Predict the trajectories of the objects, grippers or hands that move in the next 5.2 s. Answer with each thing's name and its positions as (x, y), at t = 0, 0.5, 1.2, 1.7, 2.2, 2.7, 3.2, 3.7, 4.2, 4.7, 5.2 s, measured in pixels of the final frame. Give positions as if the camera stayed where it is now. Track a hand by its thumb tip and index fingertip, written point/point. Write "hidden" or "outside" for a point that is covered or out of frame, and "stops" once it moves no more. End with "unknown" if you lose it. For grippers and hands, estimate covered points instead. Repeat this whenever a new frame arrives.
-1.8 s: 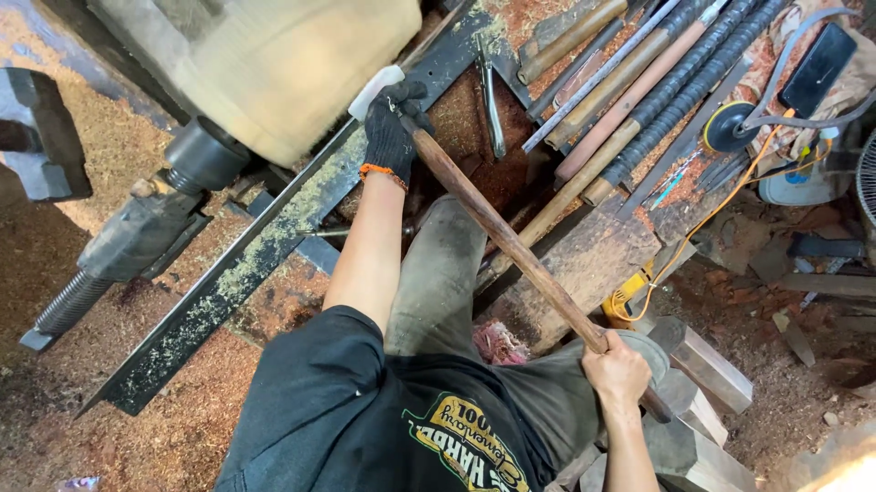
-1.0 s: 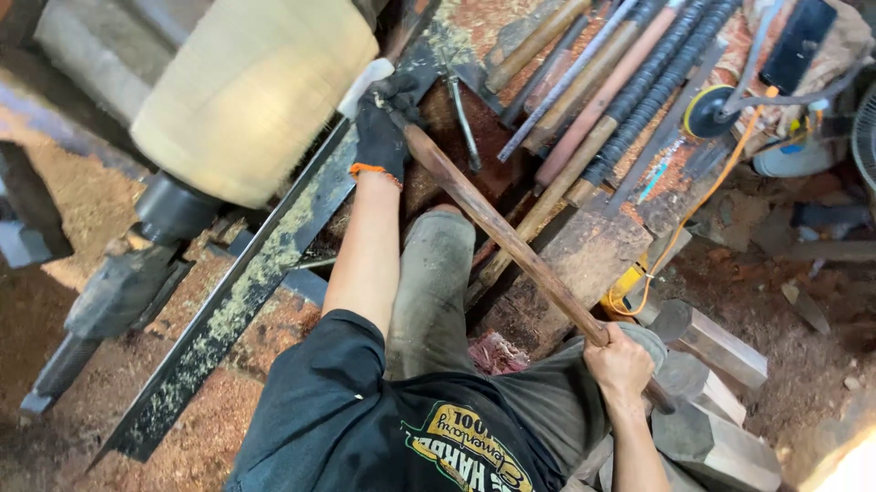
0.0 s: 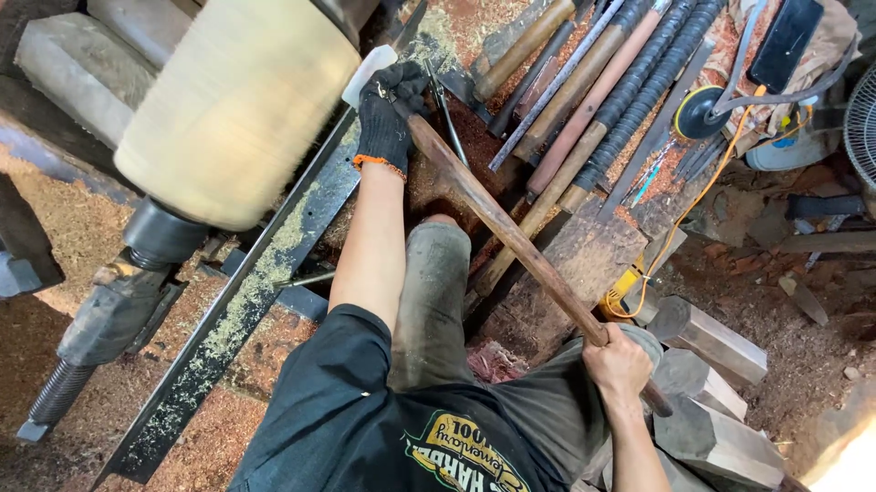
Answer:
long wooden-handled turning chisel with white guard: (508, 232) (509, 230) (504, 239) (503, 234) (505, 232) (509, 232) (510, 234) (511, 230) (510, 235) (509, 229) (499, 249)
left hand: (391, 70)/(401, 64) (385, 70)/(399, 66) (380, 88)/(394, 83) (387, 80)/(394, 73) (385, 78)/(393, 71) (390, 78)/(400, 73) (390, 80)/(403, 73) (397, 76)/(412, 69) (389, 83)/(403, 78) (394, 73)/(408, 69) (373, 111)/(386, 105)

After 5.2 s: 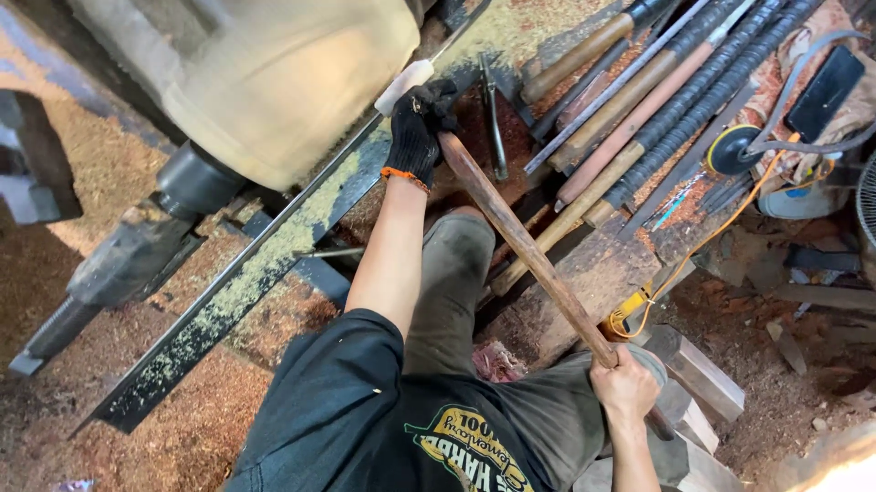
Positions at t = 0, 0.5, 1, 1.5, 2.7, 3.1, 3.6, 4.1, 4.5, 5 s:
long wooden-handled turning chisel with white guard: (524, 247) (457, 294) (444, 315) (442, 314) stops
left hand: (424, 91)/(437, 88) (347, 159)/(368, 153) (315, 187)/(336, 179) (309, 186)/(330, 177) (322, 183)/(342, 175) (316, 176)/(333, 166) (316, 177)/(327, 164) (316, 183)/(327, 169) stops
right hand: (601, 353)/(609, 349) (551, 399)/(564, 394) (539, 404)/(550, 399) (539, 402)/(549, 399) (542, 406)/(554, 400) (541, 402)/(554, 397) stops

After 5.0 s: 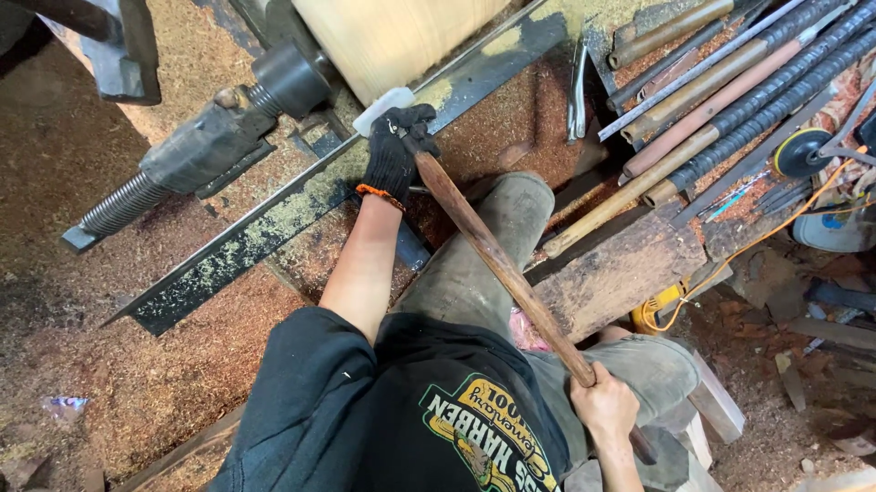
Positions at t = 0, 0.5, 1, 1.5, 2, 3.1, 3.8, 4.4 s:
long wooden-handled turning chisel with white guard: (498, 261) (495, 259) (502, 255) (521, 242) (548, 227) (573, 211) (582, 200) (588, 193)
left hand: (400, 111)/(415, 105) (394, 110)/(408, 102) (405, 103)/(423, 102) (443, 80)/(458, 84) (462, 64)/(472, 66) (503, 43)/(512, 35) (522, 24)/(541, 26) (536, 18)/(548, 17)
right hand: (578, 371)/(587, 372) (575, 368)/(584, 369) (577, 368)/(589, 369) (586, 361)/(597, 363) (621, 341)/(627, 339) (634, 332)/(641, 330) (636, 330)/(644, 323) (639, 325)/(645, 318)

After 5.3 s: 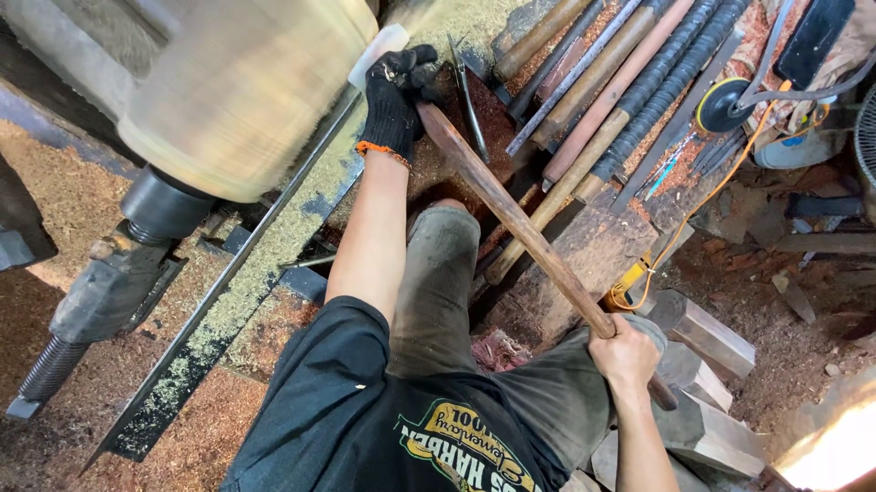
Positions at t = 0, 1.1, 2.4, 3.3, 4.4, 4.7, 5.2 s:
left hand: (401, 56)/(415, 47) (403, 63)/(415, 56) (395, 67)/(409, 58) (396, 75)/(412, 66) (395, 77)/(409, 68) (390, 76)/(406, 68) (391, 79)/(402, 72)

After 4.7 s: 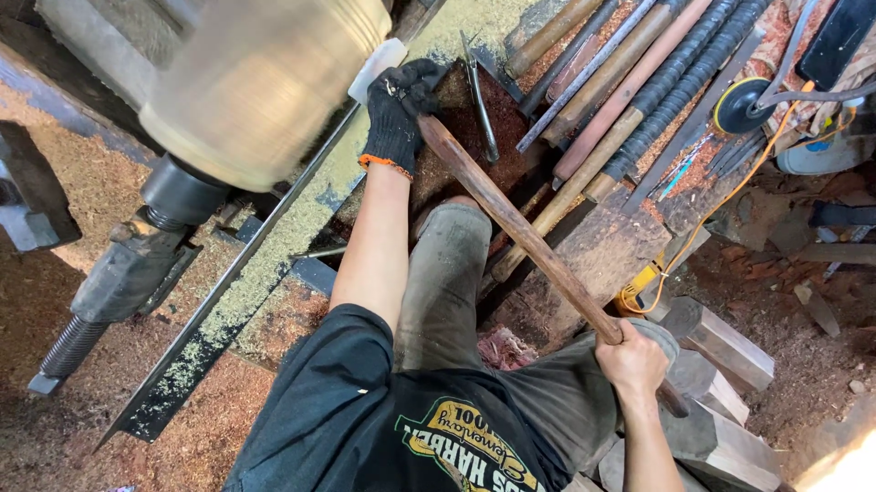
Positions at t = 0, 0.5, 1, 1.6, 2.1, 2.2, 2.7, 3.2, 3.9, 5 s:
long wooden-handled turning chisel with white guard: (515, 223) (515, 227) (511, 225) (511, 225) (508, 228) (509, 227) (510, 225) (507, 230) (507, 227) (521, 306)
left hand: (402, 74)/(418, 67) (403, 77)/(414, 70) (397, 79)/(411, 70) (399, 75)/(417, 67) (395, 83)/(404, 74) (395, 82)/(403, 72) (400, 78)/(410, 68) (390, 87)/(398, 74) (380, 84)/(393, 77) (399, 166)/(437, 151)
right hand: (605, 331)/(610, 321) (601, 330)/(610, 328) (601, 330)/(609, 325) (601, 331)/(607, 322) (598, 328)/(607, 328) (599, 330)/(607, 327) (601, 328)/(607, 322) (598, 329)/(607, 330) (597, 328)/(607, 329) (580, 369)/(595, 376)

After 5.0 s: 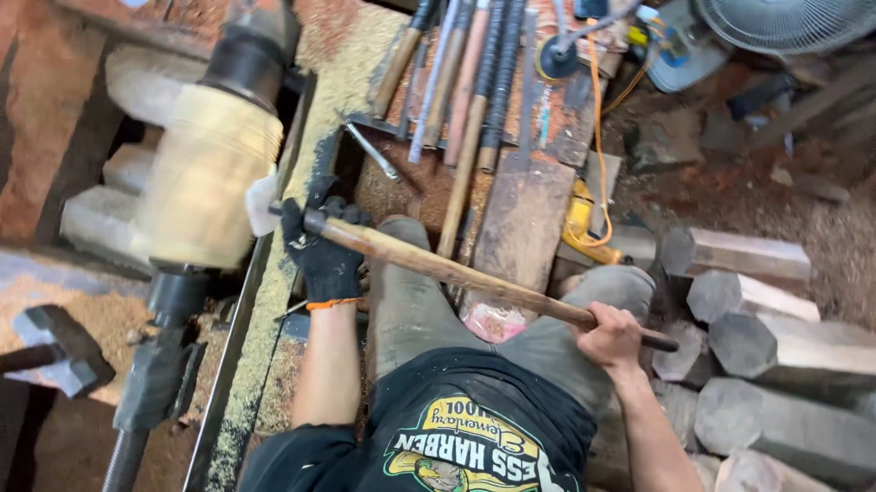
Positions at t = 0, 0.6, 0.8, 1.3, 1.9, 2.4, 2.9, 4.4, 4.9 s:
long wooden-handled turning chisel with white guard: (458, 275) (479, 289) (477, 297) (449, 285) (435, 290) (430, 300) (429, 301) (432, 291) (434, 281)
left hand: (288, 201)/(316, 182) (338, 200)/(360, 185) (343, 222)/(355, 211) (314, 229)/(325, 222) (294, 242)/(306, 230) (289, 252)/(300, 242) (287, 256)/(297, 245) (293, 236)/(304, 228) (291, 227)/(307, 215)
right hand: (568, 319)/(584, 319) (577, 352)/(591, 348) (585, 350)/(602, 344) (592, 341)/(601, 328) (576, 341)/(585, 329) (574, 344)/(584, 332) (571, 344)/(580, 332) (573, 336)/(582, 328) (571, 331)/(580, 323)

